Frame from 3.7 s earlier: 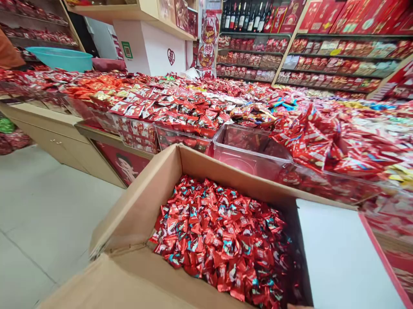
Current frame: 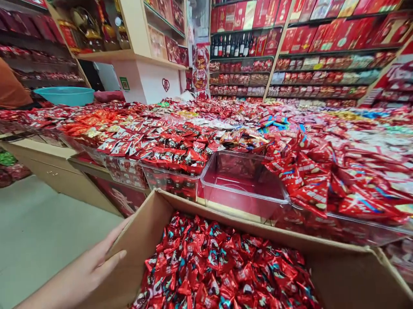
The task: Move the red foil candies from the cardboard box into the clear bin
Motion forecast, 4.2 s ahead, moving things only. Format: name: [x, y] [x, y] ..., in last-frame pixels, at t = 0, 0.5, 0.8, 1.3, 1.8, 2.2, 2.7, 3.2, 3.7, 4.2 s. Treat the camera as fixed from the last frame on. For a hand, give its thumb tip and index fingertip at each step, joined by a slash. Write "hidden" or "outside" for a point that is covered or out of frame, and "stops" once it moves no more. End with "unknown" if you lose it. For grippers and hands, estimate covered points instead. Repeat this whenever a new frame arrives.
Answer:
open cardboard box of candies: [229, 262] [195, 202] stops
red foil candy with blue patch: hidden hidden hidden [237, 176] [238, 164] [232, 166] [223, 178] [219, 177] [224, 174] [235, 173]
red triangular snack packet: hidden hidden hidden hidden hidden hidden hidden [231, 156] [333, 133] hidden
left hand: [126, 245]/[135, 213] [215, 235]/[226, 227] [213, 243]/[218, 239] [243, 167]/[239, 170] [240, 160]/[234, 162] [235, 155]/[232, 156] [228, 174]/[232, 176] [224, 173]/[228, 176] [229, 168]/[228, 172] [243, 167]/[243, 169]

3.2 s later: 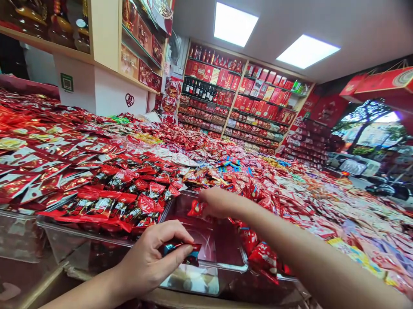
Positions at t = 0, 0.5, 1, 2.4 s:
red foil candy with blue patch: [182, 251] [188, 244] [202, 246] hidden
red triangular snack packet: [197, 209] [275, 189] hidden hidden
left hand: [189, 246]/[193, 249] [194, 236]/[193, 238] [211, 238]/[211, 238] unknown
right hand: [206, 216]/[202, 206] [279, 189]/[279, 188] [264, 194]/[261, 190] [174, 233]/[177, 231]

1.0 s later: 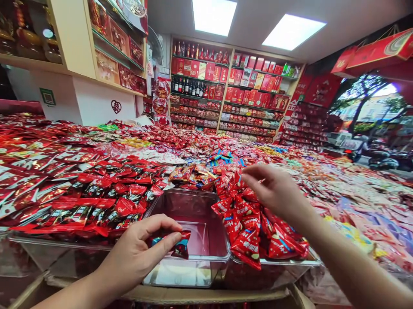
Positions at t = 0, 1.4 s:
right hand: [238, 183]/[237, 180] [164, 234]/[168, 231]

